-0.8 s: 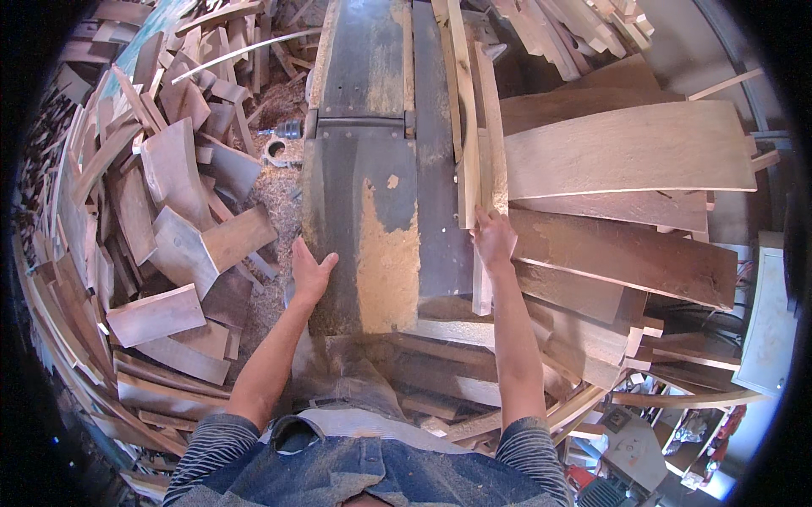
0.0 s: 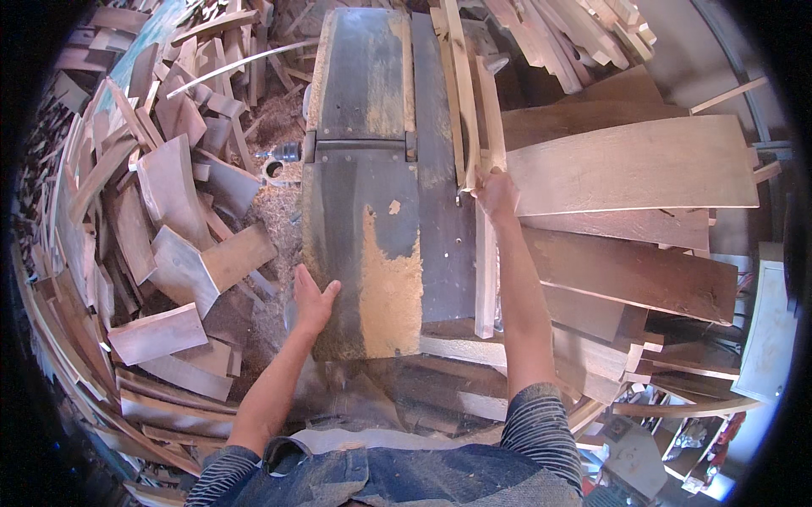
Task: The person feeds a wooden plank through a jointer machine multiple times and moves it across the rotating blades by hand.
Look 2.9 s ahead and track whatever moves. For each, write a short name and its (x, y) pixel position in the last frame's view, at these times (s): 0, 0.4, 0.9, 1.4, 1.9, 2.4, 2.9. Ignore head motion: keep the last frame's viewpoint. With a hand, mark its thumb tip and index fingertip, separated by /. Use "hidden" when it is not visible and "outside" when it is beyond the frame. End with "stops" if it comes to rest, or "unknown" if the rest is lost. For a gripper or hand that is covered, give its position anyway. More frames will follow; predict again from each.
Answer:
long narrow light wooden plank: (463, 82) (461, 56) (413, 15) (332, 87) (398, 384) outside outside
left hand: (336, 285)/(300, 264) (338, 285)/(300, 265) (345, 283)/(312, 264) (349, 215)/(345, 209) (379, 277)/(387, 289) outside outside
right hand: (476, 190)/(477, 172) (482, 168)/(485, 140) (476, 114)/(498, 109) (362, 369)/(393, 339) (330, 466)/(344, 460) (301, 445)/(306, 450) outside

